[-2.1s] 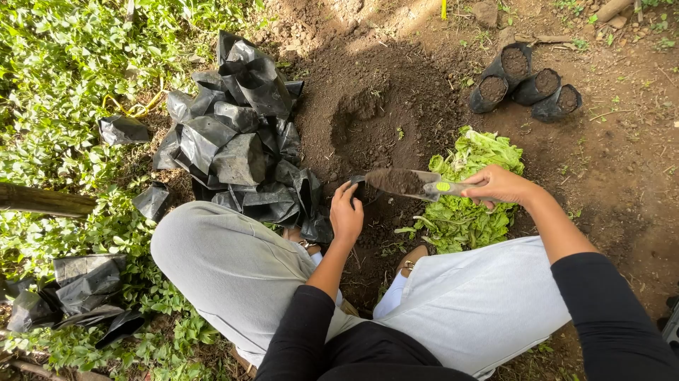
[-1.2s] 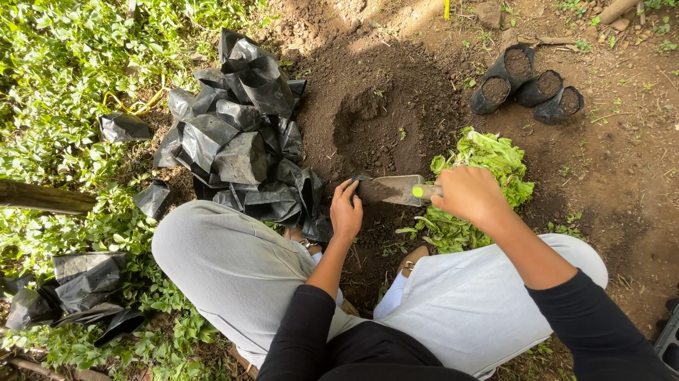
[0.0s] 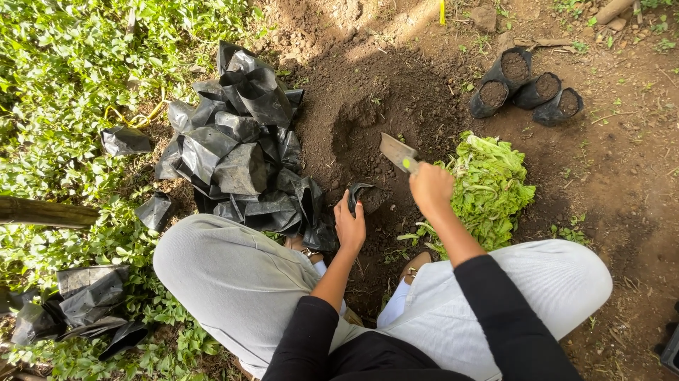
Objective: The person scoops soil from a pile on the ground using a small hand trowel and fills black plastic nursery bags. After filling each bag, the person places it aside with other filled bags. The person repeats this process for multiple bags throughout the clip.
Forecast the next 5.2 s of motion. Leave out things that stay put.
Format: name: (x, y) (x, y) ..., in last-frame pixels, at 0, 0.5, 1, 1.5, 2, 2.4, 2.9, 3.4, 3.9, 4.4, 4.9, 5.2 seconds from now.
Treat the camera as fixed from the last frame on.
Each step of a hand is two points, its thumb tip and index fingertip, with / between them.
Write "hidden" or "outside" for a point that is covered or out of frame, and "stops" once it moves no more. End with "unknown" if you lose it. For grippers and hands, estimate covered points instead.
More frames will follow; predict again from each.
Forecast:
hand trowel with green dot: (403, 159) (399, 164) (427, 192) (419, 205) (390, 168) (388, 172) (382, 167) stops
black plastic nursery bag: (365, 199) (365, 200) (365, 202) (364, 203) (367, 201) (366, 200) (361, 198) (367, 200) (378, 190) (511, 117) (513, 117) (513, 112)
left hand: (357, 203)/(346, 191) (354, 204)/(343, 194) (354, 206)/(345, 196) (354, 207)/(344, 196) (359, 208)/(345, 197) (353, 209)/(349, 216) (342, 201)/(345, 211) (348, 202)/(350, 211) (353, 192)/(357, 204) (359, 195)/(365, 202) (360, 202)/(364, 213) (364, 203)/(368, 213)
right hand: (414, 177)/(419, 175) (420, 185)/(423, 177) (465, 205)/(462, 190) (456, 213)/(454, 196) (398, 194)/(402, 184) (384, 193)/(376, 187) (376, 197)/(379, 204) (383, 197)/(379, 192) (390, 183)/(385, 178) (530, 133)/(528, 129) (517, 137)/(507, 150) (515, 130)/(519, 135)

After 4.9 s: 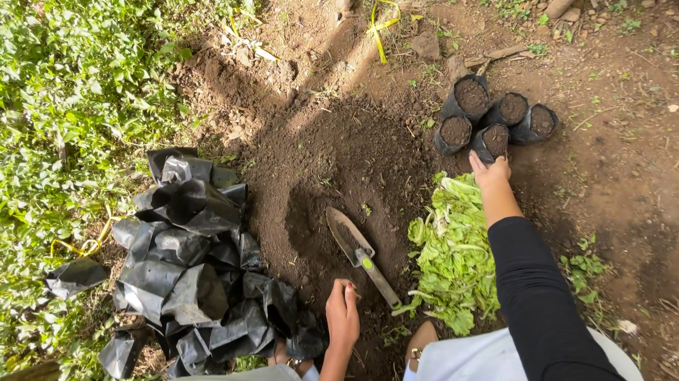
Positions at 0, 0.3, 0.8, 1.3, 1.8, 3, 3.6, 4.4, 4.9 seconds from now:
hand trowel with green dot: (360, 254) (360, 254) (360, 254) (360, 254) (360, 254) (360, 254) (360, 254) (356, 219) (401, 239)
black plastic nursery bag: (492, 142) (491, 135) (492, 136) (494, 137) (493, 132) (460, 140) stops
black plastic nursery bag: (280, 304) (280, 304) (280, 304) (280, 304) (280, 304) (300, 276) (318, 275) (292, 277) (301, 282)
left hand: (348, 285)/(356, 293) (352, 285)/(361, 292) (356, 288)/(365, 290) (354, 293)/(364, 292) (357, 282)/(357, 268) (307, 265)/(292, 256) (312, 274)/(309, 256) (286, 261)/(287, 253) (293, 261)/(294, 252)
right hand: (503, 158)/(496, 169) (499, 148)/(505, 150) (504, 157)/(504, 153) (497, 157)/(492, 137) (484, 152)/(486, 136) (307, 279)/(320, 264) (342, 263)/(336, 250) (377, 241)/(383, 231) (439, 241)/(445, 230)

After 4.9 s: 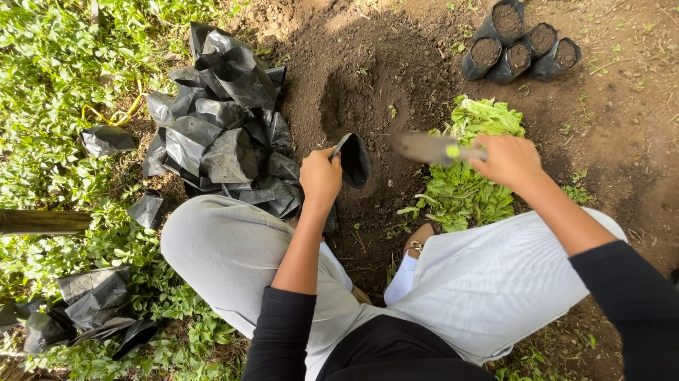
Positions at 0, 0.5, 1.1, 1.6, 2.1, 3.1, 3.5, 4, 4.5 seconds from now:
hand trowel with green dot: (440, 150) (404, 209) (394, 212) (373, 196) (379, 186) (406, 205) (388, 187) (393, 187) (389, 193)
black plastic nursery bag: (352, 161) (348, 165) (338, 163) (335, 166) (332, 169) (360, 181) (363, 181) (358, 189) (356, 182)
left hand: (335, 155)/(334, 150) (336, 157)/(335, 152) (327, 156)/(329, 150) (323, 159)/(323, 154) (320, 168)/(320, 164) (356, 181)/(352, 171) (355, 179)/(354, 168) (376, 196)/(345, 186) (359, 193)/(347, 182)
right hand: (472, 161)/(478, 153) (424, 210)/(431, 206) (411, 232)/(417, 226) (383, 216)/(390, 211) (392, 208)/(400, 201) (443, 219)/(442, 206) (412, 197)/(417, 185) (430, 194)/(434, 192) (409, 227)/(420, 223)

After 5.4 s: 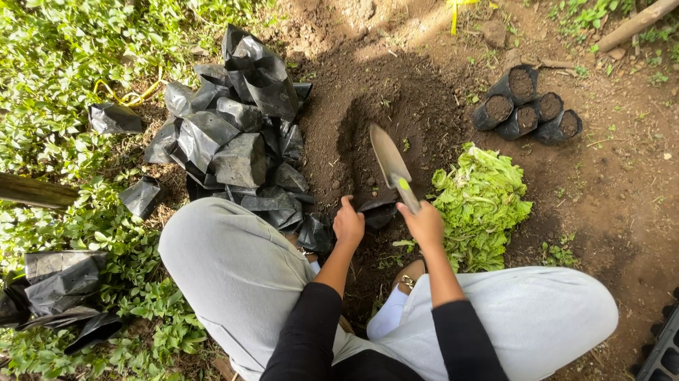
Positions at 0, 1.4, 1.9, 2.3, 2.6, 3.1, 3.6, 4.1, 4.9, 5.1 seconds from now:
hand trowel with green dot: (396, 173) (411, 183) (450, 201) (435, 216) (419, 209) (413, 216) (418, 214) (396, 195) (441, 194) (441, 207)
left hand: (356, 215)/(350, 201) (372, 212)/(379, 202) (371, 215)/(377, 199) (370, 218)/(379, 201) (369, 218)/(378, 201) (367, 216)/(376, 201) (360, 212)/(359, 202) (355, 214)/(356, 206) (368, 214)/(361, 216) (367, 213)/(361, 217)
right hand: (400, 204)/(413, 211) (430, 205)/(434, 200) (483, 214)/(482, 202) (471, 223)/(469, 213) (445, 209)/(449, 207) (436, 221)/(440, 230) (430, 230)/(437, 228) (410, 214)/(413, 209) (474, 208)/(472, 196) (477, 218)/(473, 206)

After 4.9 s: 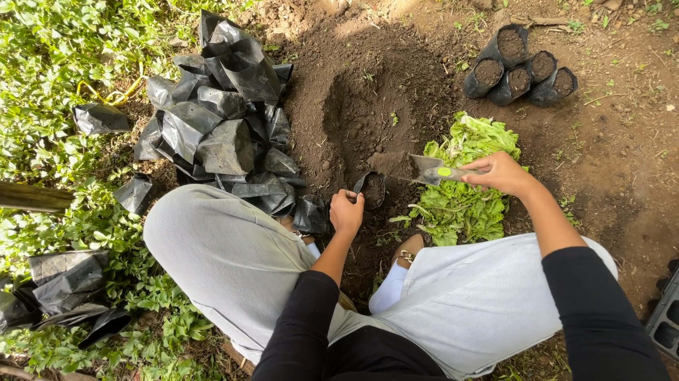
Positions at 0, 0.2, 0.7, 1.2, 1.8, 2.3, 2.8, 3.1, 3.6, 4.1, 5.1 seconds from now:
hand trowel with green dot: (430, 169) (430, 182) (415, 190) (415, 187) (423, 180) (386, 168) stops
black plastic nursery bag: (369, 189) (369, 189) (369, 191) (370, 191) (370, 192) (369, 192) (364, 193) (369, 193) (369, 195) (370, 194) (544, 116)
left hand: (360, 196)/(353, 199) (359, 195)/(354, 199) (358, 195)/(355, 199) (358, 196)/(355, 199) (366, 195)/(355, 195) (356, 193)/(352, 198) (344, 193)/(343, 198) (350, 195)/(349, 200) (355, 195)/(351, 196) (355, 196)/(355, 189) (383, 182)/(384, 166)
right hand: (463, 180)/(462, 168) (466, 190)/(462, 178) (444, 196)/(451, 197) (437, 201)/(451, 204) (449, 196)/(458, 195) (401, 186)/(406, 180) (380, 195)/(382, 202) (388, 197)/(391, 209) (387, 194)/(390, 206) (380, 194)/(381, 190) (559, 137)/(563, 142)

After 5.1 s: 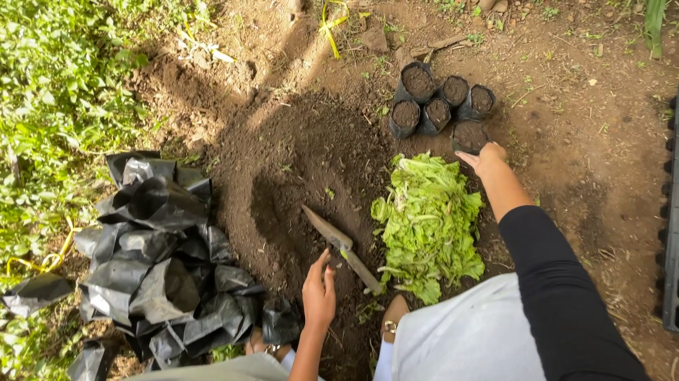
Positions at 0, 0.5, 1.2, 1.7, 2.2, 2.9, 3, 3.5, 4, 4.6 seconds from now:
hand trowel with green dot: (341, 243) (341, 243) (341, 243) (341, 243) (341, 243) (341, 243) (341, 243) (341, 243) (341, 243) (330, 232)
black plastic nursery bag: (469, 138) (463, 127) (462, 127) (440, 133) stops
black plastic nursery bag: (233, 279) (233, 279) (233, 279) (224, 288) (216, 272) (251, 266) (262, 275) (284, 280) (294, 288) (266, 277)
left hand: (329, 270)/(326, 250) (328, 273)/(328, 260) (328, 282)/(326, 263) (227, 278)/(216, 271) (238, 269)/(214, 268) (247, 276)/(248, 278) (265, 283)/(258, 274) (290, 287)/(280, 283) (291, 290)/(282, 277) (256, 282)/(246, 266)
right hand: (490, 154)/(498, 154) (475, 143)/(471, 148) (479, 151)/(493, 142) (366, 191)/(364, 176) (322, 290)/(315, 278) (292, 288)/(287, 274) (288, 289)/(284, 273) (307, 277)/(310, 276) (304, 285)/(315, 269) (342, 267)/(354, 254)

